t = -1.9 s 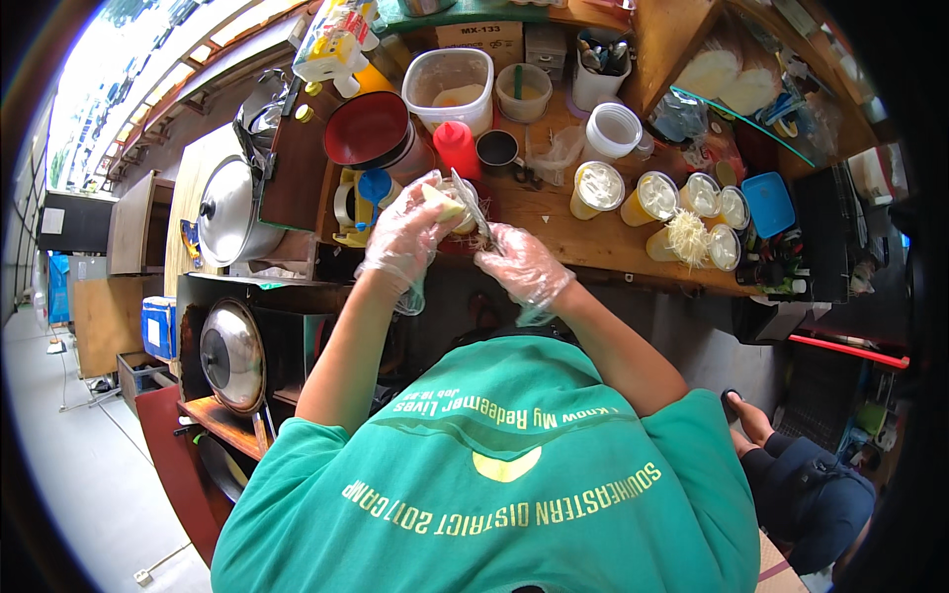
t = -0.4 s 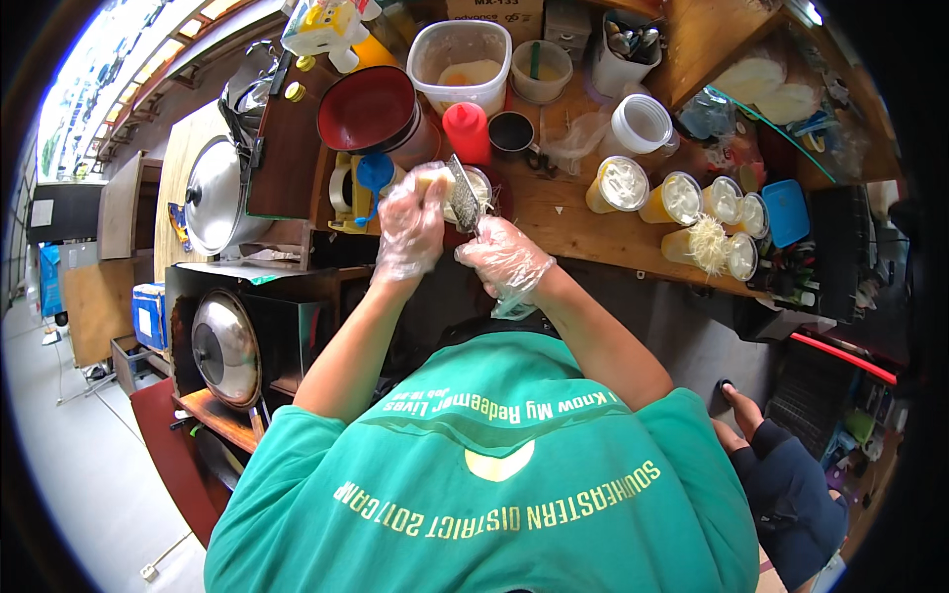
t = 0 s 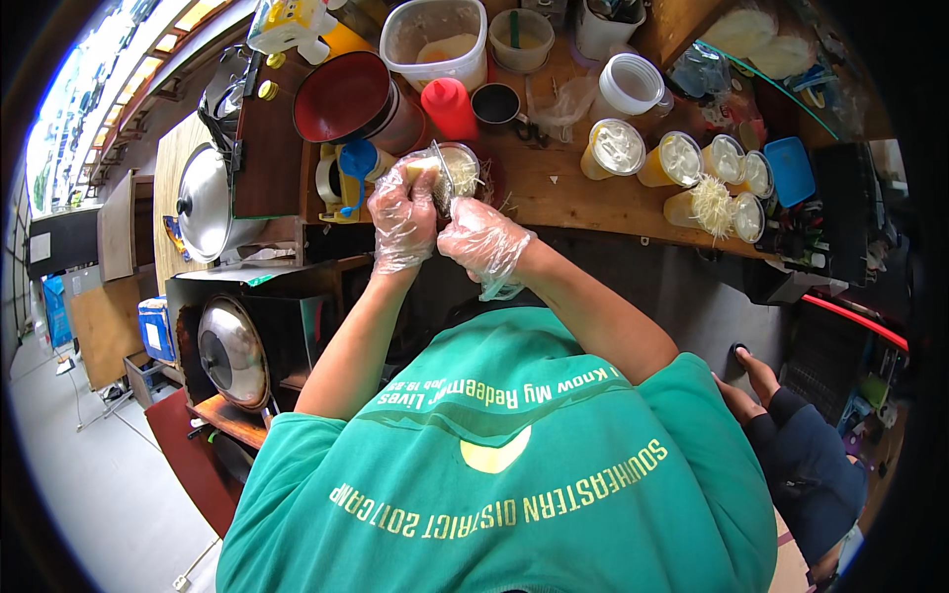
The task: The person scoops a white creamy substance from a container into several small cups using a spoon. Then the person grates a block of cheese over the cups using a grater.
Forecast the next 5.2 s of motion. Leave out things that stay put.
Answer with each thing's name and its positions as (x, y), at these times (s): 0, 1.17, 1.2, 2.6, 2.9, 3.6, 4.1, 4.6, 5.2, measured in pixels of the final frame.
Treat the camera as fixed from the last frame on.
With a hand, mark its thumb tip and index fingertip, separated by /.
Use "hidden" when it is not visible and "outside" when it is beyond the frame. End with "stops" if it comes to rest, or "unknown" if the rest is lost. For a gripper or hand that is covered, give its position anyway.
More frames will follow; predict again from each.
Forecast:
small block of cheese: (420, 172) (430, 156) (428, 157) (422, 179) (429, 174) (432, 153) (434, 157) (435, 150) (385, 126)
left hand: (431, 167)/(427, 159) (437, 152)/(437, 151) (435, 151)/(436, 150) (423, 173)/(426, 170) (432, 177)/(428, 164) (433, 147)/(429, 141) (427, 156)/(426, 152) (435, 145)/(432, 139) (389, 121)/(391, 122)
right hand: (442, 241)/(449, 240) (451, 240)/(458, 240) (451, 239)/(459, 240) (444, 235)/(454, 241) (437, 242)/(437, 243) (437, 239)/(447, 235) (444, 234)/(448, 236) (444, 235)/(456, 231) (484, 228)/(487, 220)

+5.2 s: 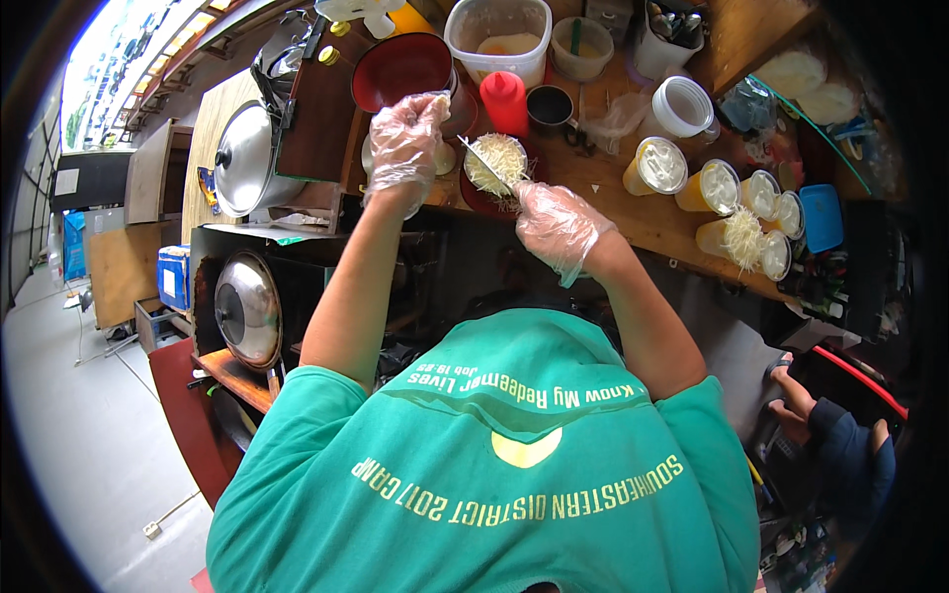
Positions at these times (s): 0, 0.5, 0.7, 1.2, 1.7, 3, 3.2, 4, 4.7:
metal hand grater: (488, 166) (500, 177) (505, 183) (507, 191) (507, 187) (509, 179) (508, 189) (508, 190) (501, 164)
small block of cheese: (442, 108) (496, 137) (511, 157) (503, 149) (498, 148) hidden hidden hidden hidden
left hand: (446, 104)/(448, 106) (506, 134)/(510, 131) (510, 148)/(515, 143) (505, 145)/(509, 140) (494, 145)/(503, 140) (496, 138)/(495, 130) (479, 138)/(480, 125) (466, 139)/(462, 133) (490, 167)/(488, 159)
right hand: (524, 222)/(527, 215) (543, 209)/(544, 204) (546, 207)/(547, 202) (560, 218)/(559, 213) (561, 212)/(559, 210) (556, 191)/(553, 191) (566, 205)/(562, 205) (556, 228)/(550, 205) (495, 224)/(512, 219)

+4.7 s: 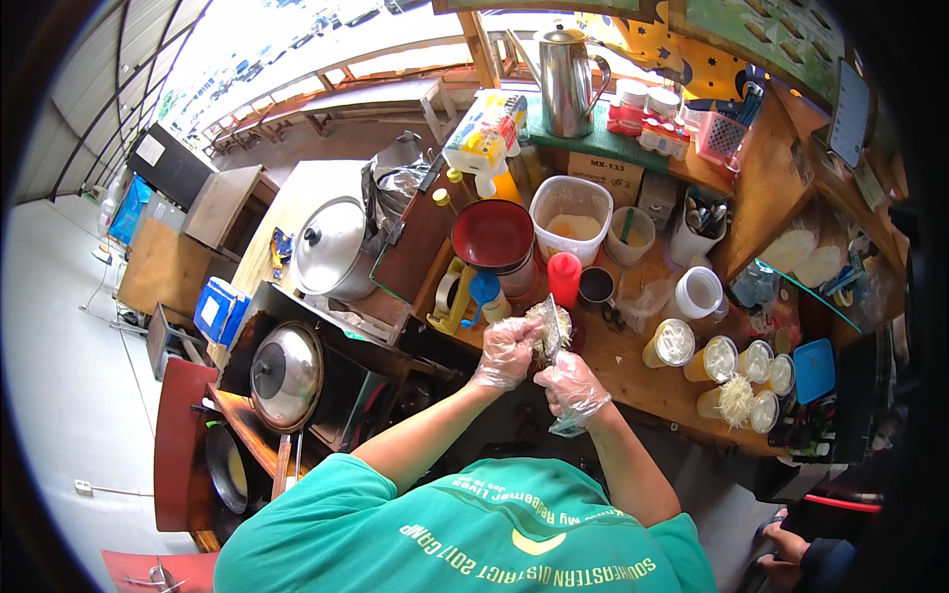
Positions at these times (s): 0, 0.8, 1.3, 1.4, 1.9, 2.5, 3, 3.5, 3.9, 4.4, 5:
metal hand grater: (552, 328) (551, 329) (548, 327) (536, 330) (547, 346) (552, 351) (620, 411) (651, 423) (661, 422) (654, 423) (652, 421)
small block of cheese: hidden (533, 330) (530, 307) (532, 307) (543, 307) (515, 326) (492, 340) hidden hidden hidden hidden
left hand: (542, 328)/(541, 322) (540, 313)/(543, 307) (525, 301)/(527, 294) (513, 291)/(516, 283) (552, 311)/(557, 295) (529, 301)/(531, 292) (483, 297)/(495, 312) (513, 298)/(518, 292) (501, 319)/(553, 285) (506, 316)/(558, 295) (517, 317)/(568, 306)
right hand: (537, 374)/(551, 372) (526, 373)/(540, 367) (544, 378)/(546, 369) (549, 380)/(551, 370) (569, 372)/(570, 360) (591, 390)/(589, 359) (644, 448)/(646, 411) (661, 464)/(668, 432) (662, 465)/(674, 435) (655, 466)/(666, 434) (654, 463)/(665, 431)

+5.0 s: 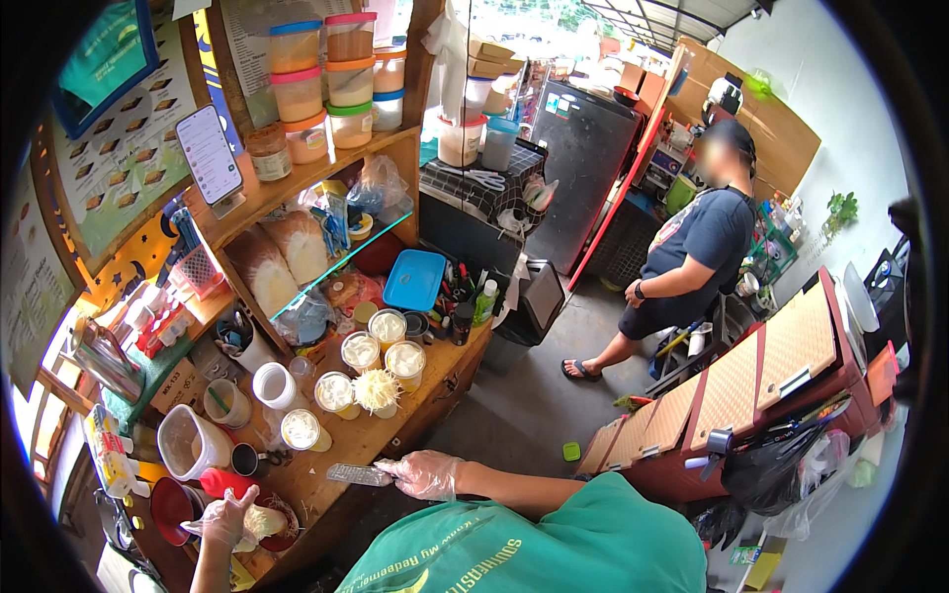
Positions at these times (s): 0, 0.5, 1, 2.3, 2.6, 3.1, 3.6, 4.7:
metal hand grater: (359, 474) (357, 477) (355, 482) (367, 492) (368, 488) (374, 484) stops
plastic cup of cream-topped yellow dessert: (264, 522) (264, 522) (264, 522) (259, 517) (247, 503) (279, 467) (281, 461) (279, 455)
left hand: (246, 531)/(251, 489) (249, 535)/(235, 493) (242, 531)/(230, 509) (254, 541)/(247, 495) (244, 530)/(230, 477) (274, 491)/(263, 447) (279, 482)/(269, 442) (280, 482)/(264, 430)
right hand: (400, 483)/(376, 464) (400, 484)/(376, 467) (402, 487)/(379, 473) (409, 496)/(384, 482) (409, 492)/(383, 476) (415, 491)/(390, 472) stops

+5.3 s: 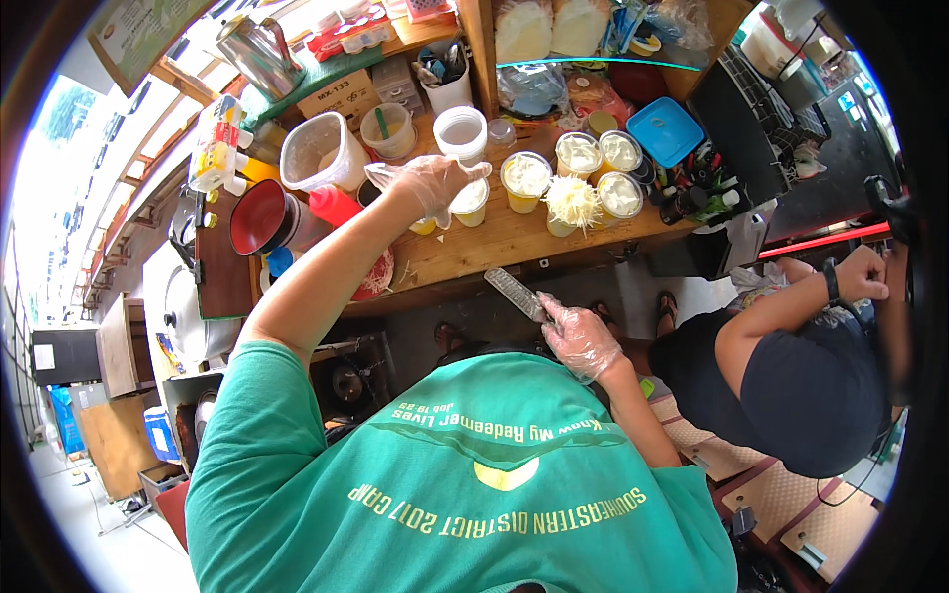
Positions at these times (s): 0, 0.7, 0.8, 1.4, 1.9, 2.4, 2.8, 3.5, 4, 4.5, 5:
metal hand grater: (515, 294) (542, 296) (542, 297) (492, 298) (443, 299) (431, 301) (435, 303) (431, 299) (366, 248) (340, 240) (335, 240)
plastic cup of cream-topped yellow dessert: (470, 200) (474, 207) (475, 208) (349, 269) (345, 256) (336, 255) (325, 259) stops
left hand: (442, 224)/(483, 167) (446, 222)/(481, 181) (447, 224)/(481, 182) (337, 300)/(349, 234) (344, 282)/(349, 234) (339, 276)/(340, 235) (318, 249)/(318, 248) (331, 249)/(327, 249) (320, 242)/(319, 247) (332, 240)/(331, 243) (338, 240)/(339, 242)
right hand: (548, 329)/(542, 293) (572, 331)/(568, 297) (573, 330)/(569, 297) (534, 320)/(518, 293) (484, 321)/(470, 292) (474, 322)/(457, 292) (477, 323)/(462, 294) (475, 320)/(456, 290) (392, 286)/(391, 280) (353, 273)/(359, 283) (344, 273)/(354, 281)

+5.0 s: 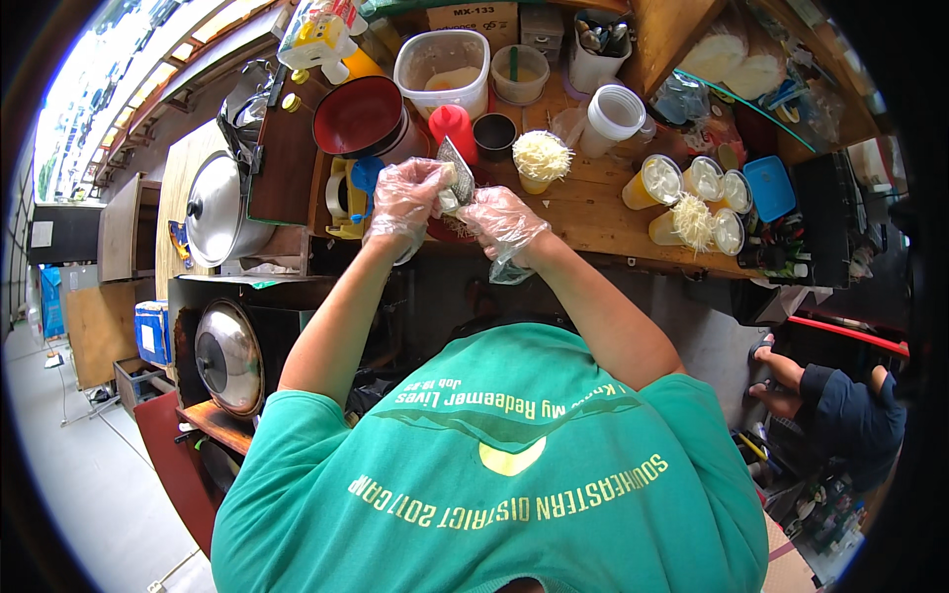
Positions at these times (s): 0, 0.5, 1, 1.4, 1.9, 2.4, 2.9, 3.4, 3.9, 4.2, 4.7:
metal hand grater: (457, 170) (456, 178) (460, 181) (460, 182) (455, 179) (456, 179) (458, 185) (454, 186) (453, 184) (462, 183) (479, 150)
left hand: (452, 171)/(448, 172) (446, 172)/(443, 175) (453, 179)/(447, 181) (454, 171)/(450, 172) (457, 175)/(450, 180) (457, 167)/(439, 152) (448, 165)/(448, 173) (418, 179)/(421, 166) (441, 209)/(451, 177) (444, 212)/(450, 188) (397, 283)/(394, 285)
right hand: (456, 211)/(464, 222) (445, 207)/(454, 215) (443, 208)/(458, 215) (445, 213)/(458, 217) (446, 210)/(461, 215) (454, 218)/(468, 219) (474, 225)/(479, 225) (490, 215)/(501, 214) (494, 189)/(498, 186) (498, 182)/(502, 179) (517, 149)/(510, 132)

